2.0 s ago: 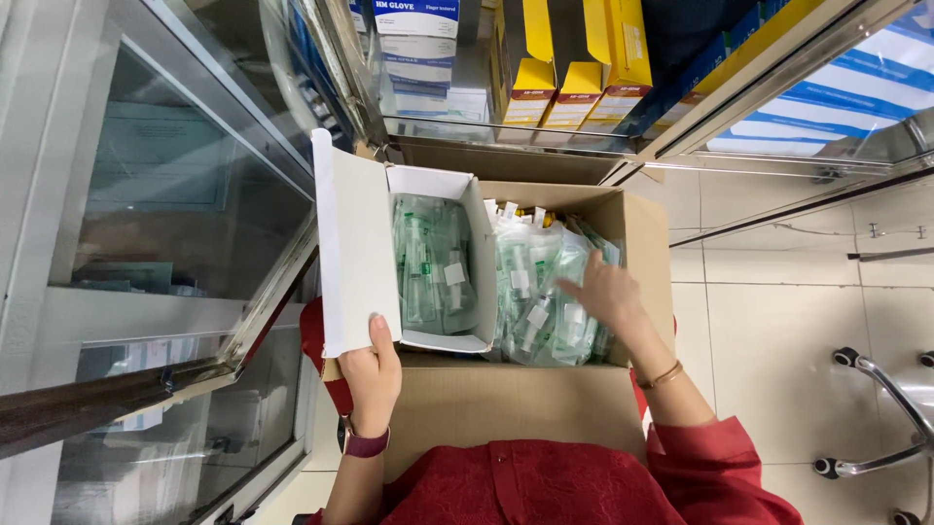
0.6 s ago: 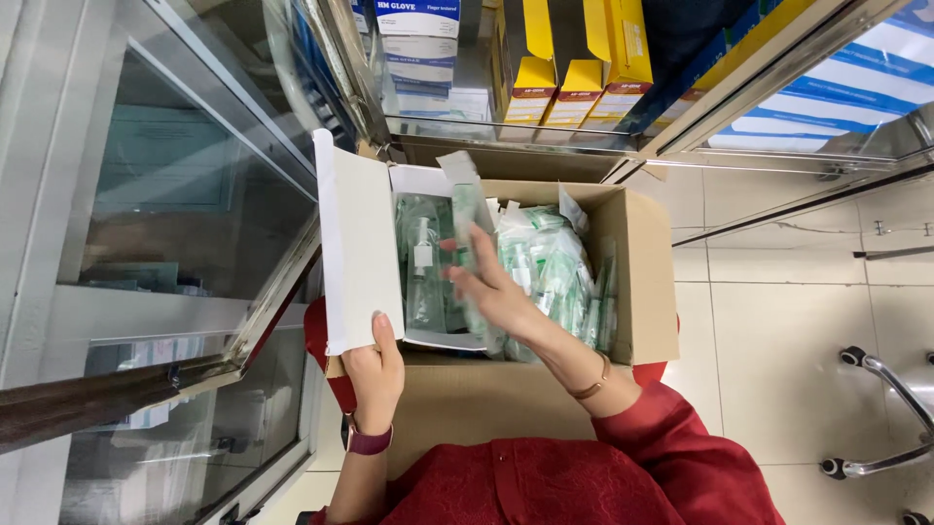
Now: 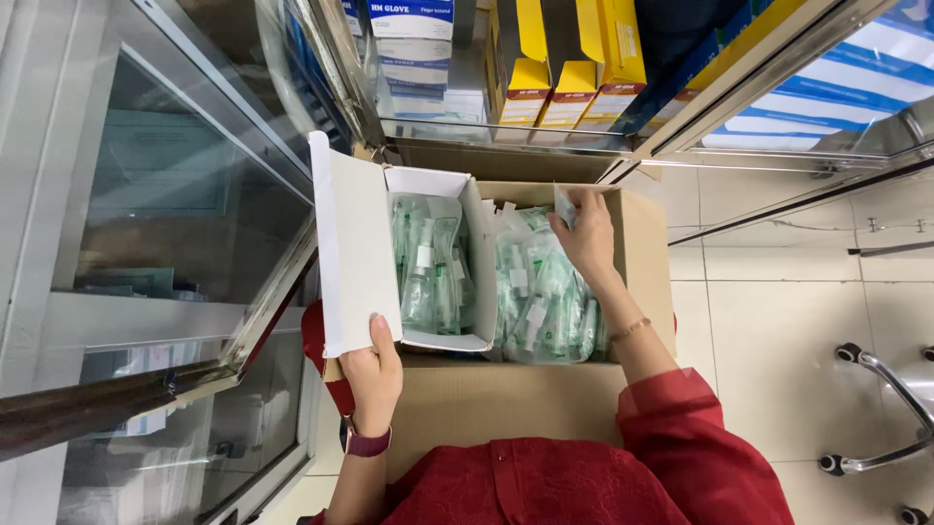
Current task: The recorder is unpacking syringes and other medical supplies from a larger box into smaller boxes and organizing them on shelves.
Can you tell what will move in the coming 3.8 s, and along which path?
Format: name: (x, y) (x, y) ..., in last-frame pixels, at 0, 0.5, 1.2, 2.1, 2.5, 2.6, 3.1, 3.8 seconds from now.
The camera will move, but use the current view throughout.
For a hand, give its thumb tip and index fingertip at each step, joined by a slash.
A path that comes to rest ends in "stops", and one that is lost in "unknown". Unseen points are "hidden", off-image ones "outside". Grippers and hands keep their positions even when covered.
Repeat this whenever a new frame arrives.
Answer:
clear and green syringe packet: (569, 216) (591, 165) (451, 269) (451, 269) hidden hidden hidden hidden
clear and green syringe packet: (537, 306) (537, 306) (537, 306) (547, 272) (466, 247) (437, 271) (413, 281) (413, 281)
clear and green syringe packets: hidden hidden hidden hidden hidden hidden (563, 311) (568, 265)
right hand: (552, 213)/(568, 195) (632, 142)/(623, 143) (550, 204)/(557, 183) (570, 279)/(567, 269) (473, 262)/(475, 213) (450, 270)/(450, 217) (554, 291)/(590, 278) (565, 280)/(570, 248)

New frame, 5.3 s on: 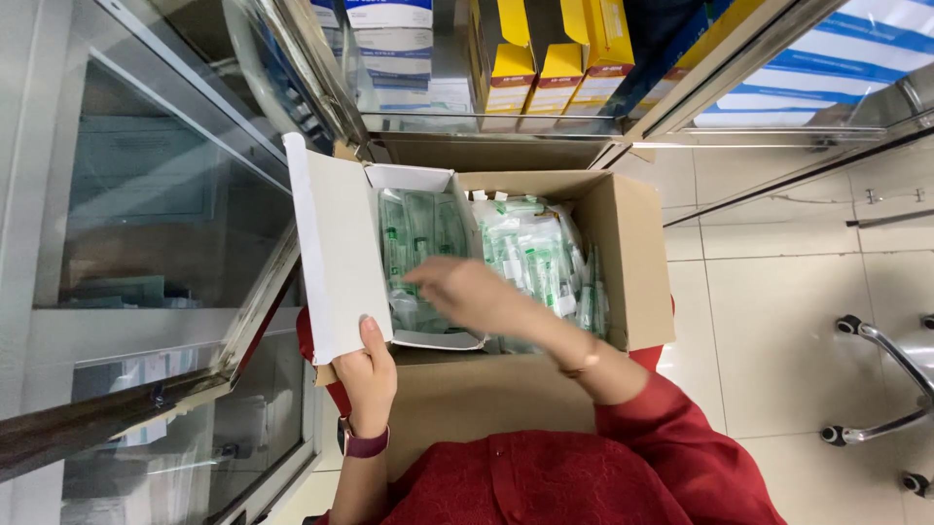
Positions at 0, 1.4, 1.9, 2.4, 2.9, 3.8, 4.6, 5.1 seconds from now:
clear and green syringe packet: (587, 296) (475, 248) (413, 266) (413, 266) (413, 266) hidden hidden hidden
clear and green syringe packet: hidden hidden hidden (577, 289) (477, 262) (423, 266) hidden hidden
clear and green syringe packet: hidden hidden hidden hidden hidden (557, 261) (408, 264) (408, 264)
right hand: (438, 295)/(415, 275) (486, 248)/(494, 188) (570, 273)/(596, 241) (584, 285)/(596, 237) (508, 230)/(514, 168) (553, 250)/(575, 256) (531, 236)/(534, 229) (516, 304)/(543, 237)

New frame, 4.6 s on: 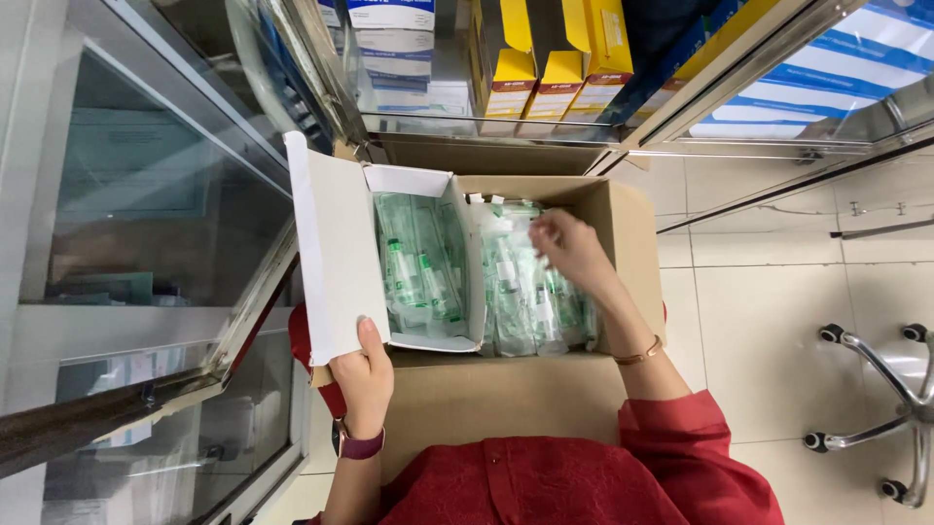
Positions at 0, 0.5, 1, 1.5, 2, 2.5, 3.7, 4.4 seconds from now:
bunch of wrapped syringes: hidden (536, 265) (540, 268) (533, 239) (512, 288) (444, 267) hidden hidden
bunch of wrapped syringes: hidden hidden hidden hidden hidden (513, 293) (487, 242) (416, 264)
right hand: (526, 238)/(529, 231) (511, 306)/(536, 238) (536, 283)/(558, 260) (540, 252)/(536, 243) (493, 269)/(476, 236) (511, 242)/(511, 205) (488, 245)/(500, 205) (493, 244)/(500, 204)

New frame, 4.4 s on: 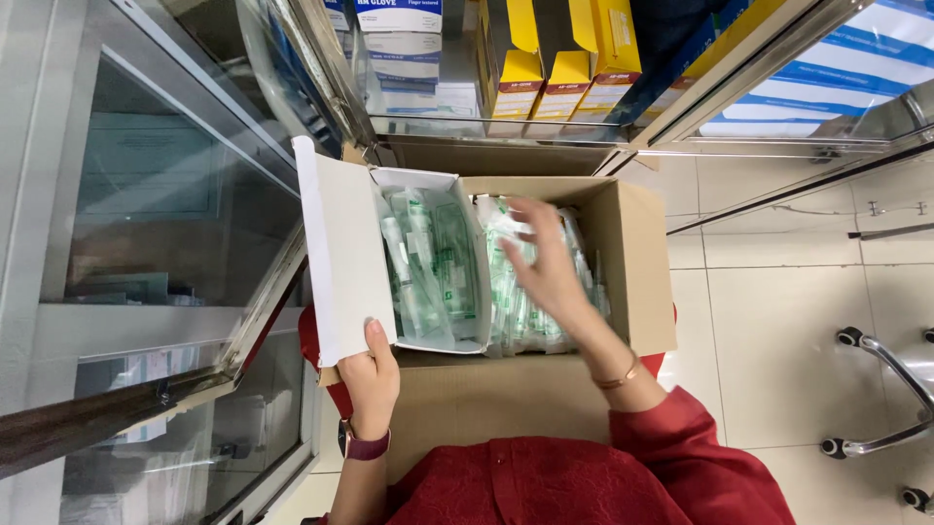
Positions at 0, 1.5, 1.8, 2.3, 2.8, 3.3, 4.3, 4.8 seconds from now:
bunch of wrapped syringes: hidden (556, 284) (548, 270) (556, 276) (504, 248) (427, 263) stops
right hand: (503, 243)/(509, 203) (550, 253)/(574, 242) (538, 284)/(570, 257) (545, 278)/(576, 249) (501, 241)/(514, 193) (435, 242)/(469, 169) (586, 262)/(592, 260) (567, 290)/(589, 268)

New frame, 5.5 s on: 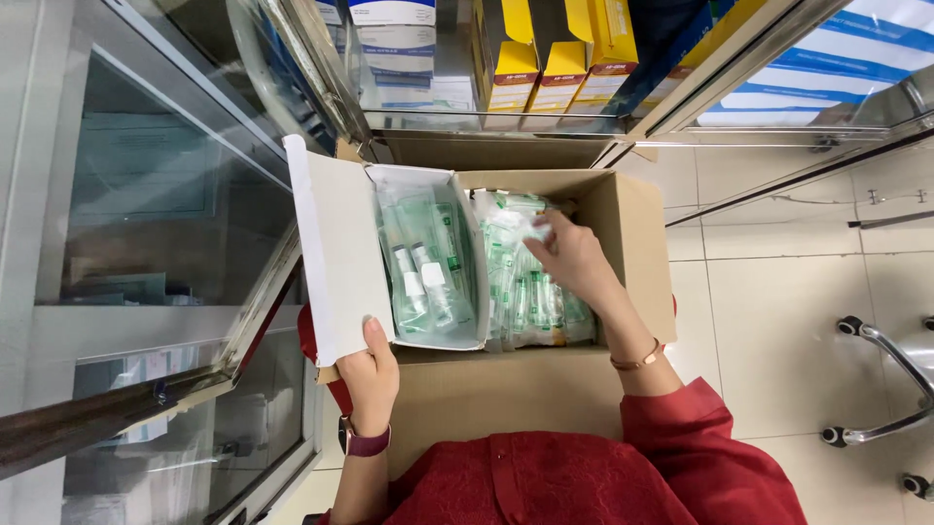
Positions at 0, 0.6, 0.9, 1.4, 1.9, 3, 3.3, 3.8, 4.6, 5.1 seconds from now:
bunch of wrapped syringes: hidden (542, 276) (542, 276) (543, 269) (547, 274) (434, 250) (428, 271) (428, 271) (428, 271) hidden
bunch of wrapped syringes: hidden hidden hidden hidden hidden hidden (517, 286) (517, 286) (512, 247) (479, 258)
right hand: (527, 245)/(539, 228) (534, 298)/(576, 238) (553, 286)/(578, 252) (546, 284)/(579, 252) (525, 291)/(559, 250) (451, 268)/(457, 194) (507, 238)/(504, 212) (521, 292)/(552, 244) (518, 254)/(527, 207) (470, 247)/(481, 187)

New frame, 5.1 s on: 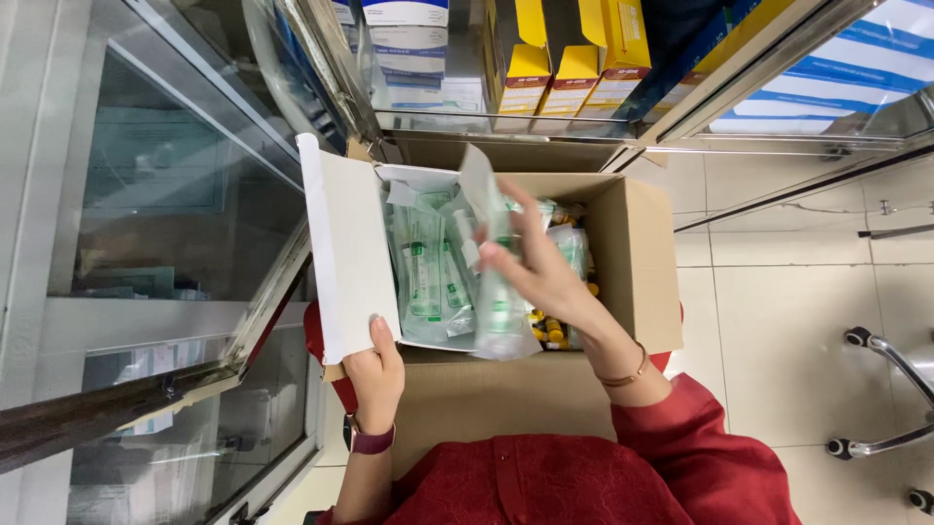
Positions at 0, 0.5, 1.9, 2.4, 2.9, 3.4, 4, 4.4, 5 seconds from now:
bunch of wrapped syringes: (492, 260) (439, 257) (439, 257) (439, 257) hidden hidden hidden hidden hidden
bunch of wrapped syringes: hidden (514, 238) (519, 259) (561, 245) (458, 253) (438, 245) (456, 256) stops
left hand: (379, 321)/(381, 312) (378, 321)/(381, 314) (384, 329)/(391, 328) (382, 326)/(381, 311) (383, 326)/(379, 308) (382, 327)/(384, 313) (380, 324)/(391, 336) (382, 323)/(390, 334) (381, 324)/(390, 327)
right hand: (484, 249)/(497, 190) (478, 316)/(474, 261) (504, 289)/(528, 243) (547, 239)/(559, 203) (465, 284)/(476, 205) (404, 326)/(378, 268) (525, 239)/(548, 239) (512, 271)/(538, 257) (519, 222)/(519, 202)

